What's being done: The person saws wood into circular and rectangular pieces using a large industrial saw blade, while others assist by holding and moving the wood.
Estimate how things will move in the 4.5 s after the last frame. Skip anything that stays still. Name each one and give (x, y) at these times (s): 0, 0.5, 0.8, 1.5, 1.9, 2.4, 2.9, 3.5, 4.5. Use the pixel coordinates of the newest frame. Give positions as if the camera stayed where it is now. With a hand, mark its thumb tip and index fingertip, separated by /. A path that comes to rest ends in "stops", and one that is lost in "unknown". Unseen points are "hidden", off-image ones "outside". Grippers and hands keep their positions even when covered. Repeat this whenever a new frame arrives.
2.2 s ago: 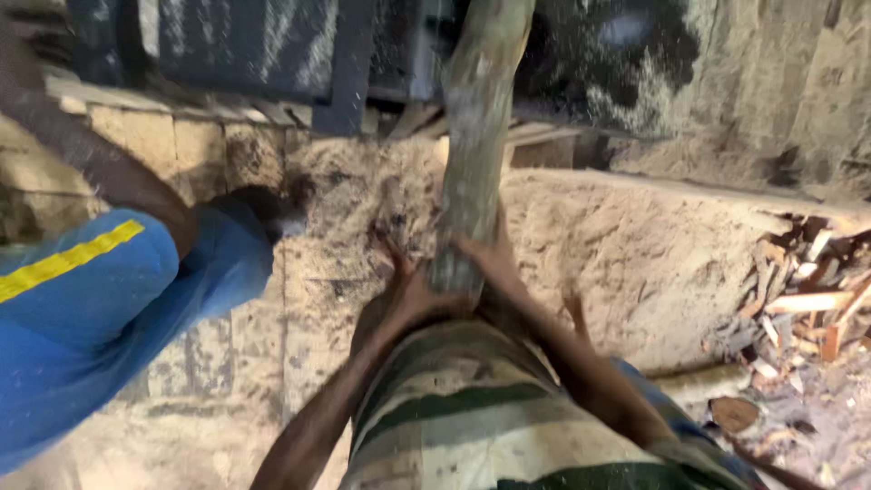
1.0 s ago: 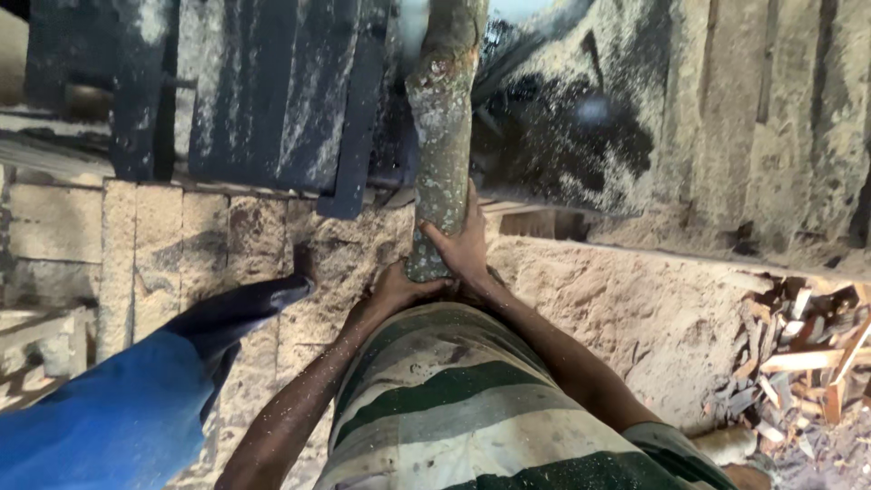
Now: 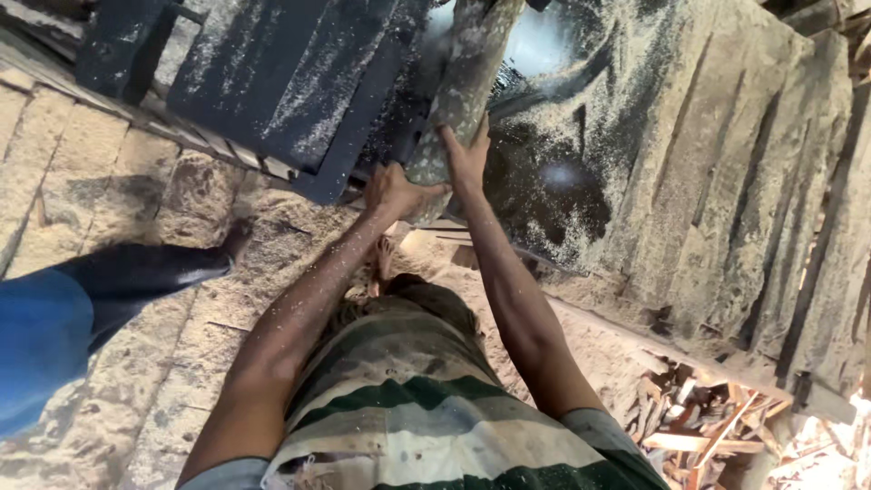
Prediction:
slender knotted log with greenish bark: (463, 88) (470, 73) (463, 55) (499, 102) (519, 129) (476, 258) (323, 360) (362, 280) (397, 171)
left hand: (446, 194)/(395, 173) (458, 152)/(405, 129) (461, 120)/(411, 95) (219, 403)/(211, 406) (217, 446)/(222, 452) (250, 373)/(247, 348) outside/(248, 448) (315, 433)/(288, 350) (357, 248)/(342, 205)
right hand: (443, 129)/(488, 112) (494, 77)/(491, 77) (482, 73)/(489, 68) (553, 81)/(554, 75) (550, 207)/(555, 199) (450, 243)/(522, 245) (280, 462)/(329, 420) (330, 361)/(376, 330) (392, 232)/(416, 211)

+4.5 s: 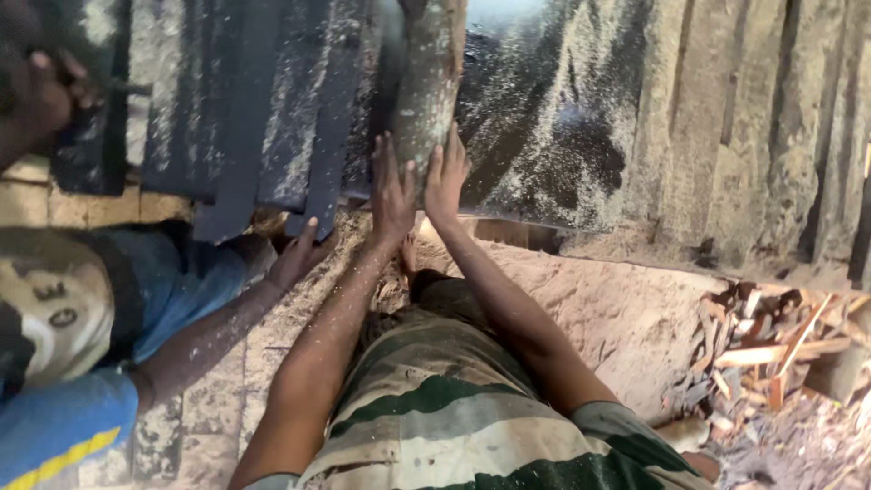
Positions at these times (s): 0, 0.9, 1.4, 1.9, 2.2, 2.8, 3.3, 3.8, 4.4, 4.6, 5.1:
slender knotted log with greenish bark: (427, 82) hidden hidden (534, 100) (508, 167) (383, 243) (381, 247) (377, 264) (391, 249) (388, 240) (372, 166)
left hand: (413, 166)/(387, 133) (378, 272)/(390, 273) (304, 235)/(306, 234) (275, 347)/(263, 336) (320, 308)/(316, 277) (366, 371)/(355, 344) (355, 375)/(355, 350) (356, 375)/(357, 352) (365, 377)/(359, 353) (365, 366)/(366, 346) (355, 279)/(360, 269)

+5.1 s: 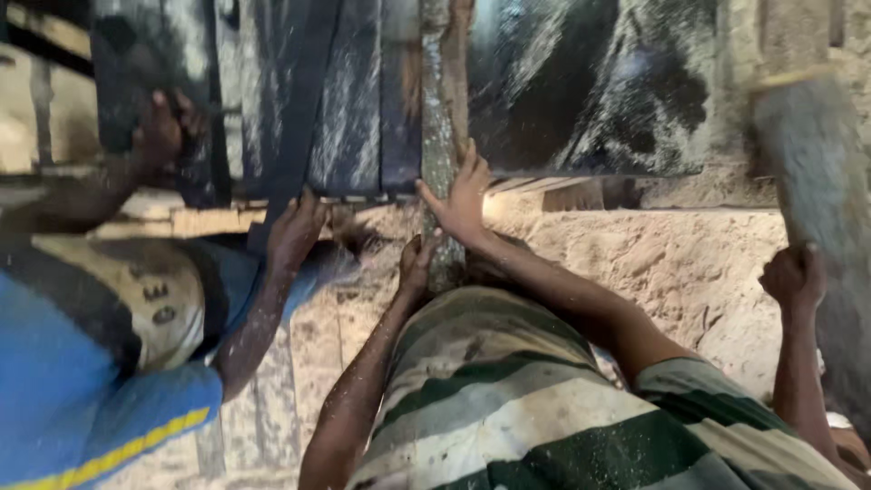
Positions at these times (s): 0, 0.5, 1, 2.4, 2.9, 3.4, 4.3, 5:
slender knotted log with greenish bark: (444, 122) (444, 92) (442, 49) hidden hidden hidden hidden hidden
thick mottled log with an orange spot: (819, 184) (819, 184) (819, 184) (736, 140) (812, 105) (717, 107) (595, 95) (566, 126)
left hand: (439, 232)/(441, 229) (437, 230)/(413, 191) (426, 153)/(423, 120) (550, 243)/(548, 231) (756, 249)/(711, 234) (562, 190)/(603, 221) (481, 254)/(502, 245) (435, 212)/(378, 195)
right hand: (422, 181)/(476, 140) (415, 149)/(473, 109) (416, 107)/(472, 74) (729, 213)/(711, 231) (706, 189)/(706, 208) (626, 205)/(660, 157) (543, 167)/(557, 156) (528, 169)/(531, 158)

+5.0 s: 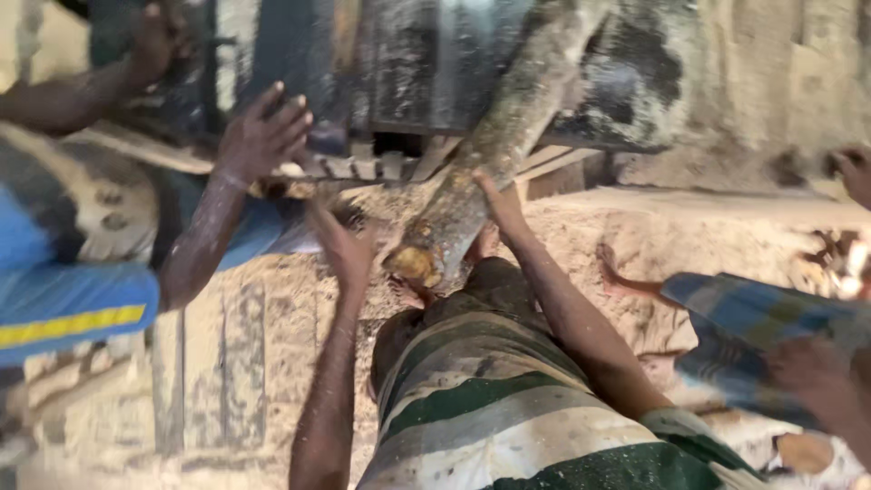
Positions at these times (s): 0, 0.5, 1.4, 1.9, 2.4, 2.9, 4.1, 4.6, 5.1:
thick mottled log with an orange spot: (504, 136) (501, 144) (509, 129) (510, 130) (520, 132) (502, 125) (432, 8) outside (413, 147)
dark wooden guide strip with a brown stain: (336, 68) (334, 49) (391, 78) (415, 47) stops
left hand: (380, 218)/(321, 200) (359, 134)/(296, 114) (412, 153)/(354, 151) (406, 174)/(356, 179) (435, 251)/(460, 242) (335, 240)/(338, 231) outside (278, 19)/(279, 25) (282, 277)/(244, 247)
right hand: (478, 176)/(485, 164) (480, 177)/(491, 167) (478, 183)/(495, 174) (476, 178)/(494, 175) (503, 155)/(505, 146) (480, 159)/(446, 153) (434, 10)/(405, 17) outside (446, 131)/(373, 126)

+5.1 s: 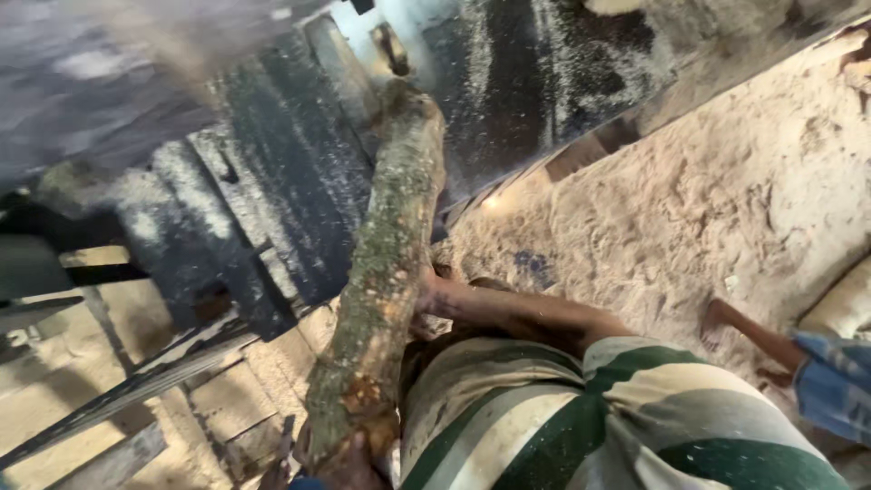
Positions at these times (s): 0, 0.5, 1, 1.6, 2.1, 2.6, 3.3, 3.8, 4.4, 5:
thick mottled log with an orange spot: (386, 265) (499, 151) (467, 78) (475, 156) (434, 185) (401, 124) (379, 81) (373, 87) (337, 31) (408, 25)
left hand: (361, 422)/(326, 417) (460, 294)/(489, 288) (496, 192)/(517, 189) (559, 263)/(501, 242) (526, 288)/(468, 263) (493, 217)/(455, 209) (434, 128)/(406, 142) (405, 108)/(393, 123) (406, 138)/(383, 145) (474, 318)/(476, 317)
right hand: (402, 233)/(354, 265) (531, 100)/(492, 124) (508, 160)/(525, 83) (511, 241)/(526, 173) (479, 273)/(481, 210) (449, 203)/(450, 140) (390, 112)/(392, 49) (367, 97)/(372, 38) outside outside

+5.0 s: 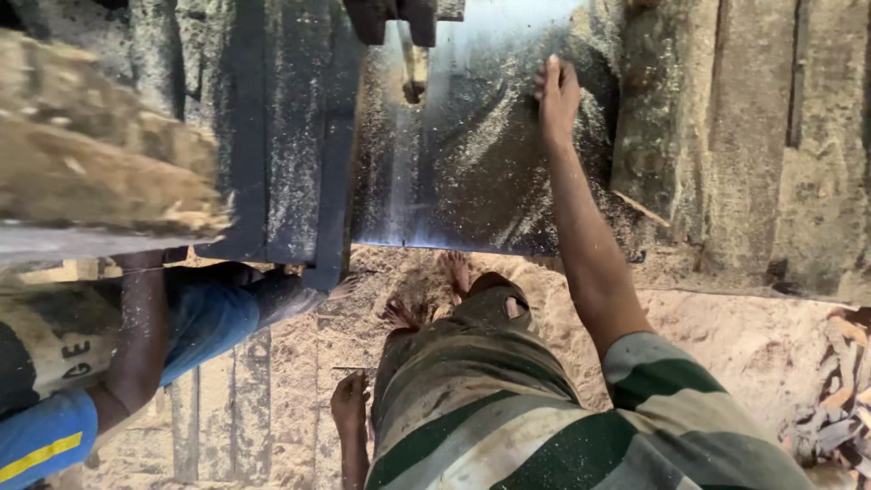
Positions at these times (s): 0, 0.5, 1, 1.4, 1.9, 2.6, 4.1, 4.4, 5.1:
thick mottled log with an orange spot: (479, 94) (530, 132) (419, 281) (414, 264) (441, 188) (449, 121) (535, 130) (455, 205) (418, 184)
left hand: (360, 369)/(361, 367) (372, 340)/(363, 330) (439, 433)/(393, 351) (430, 392)/(385, 324) (461, 274)/(417, 231) (469, 211)/(419, 163) (417, 334)/(411, 320) (440, 361)/(411, 306) (402, 315)/(394, 263)
right hand: (558, 56)/(551, 56) (501, 117)/(570, 76) (415, 367)/(471, 322) (418, 342)/(450, 301) (454, 228)/(480, 192) (472, 156)/(486, 130) (506, 114)/(564, 57) (430, 237)/(490, 184) (388, 206)/(458, 155)

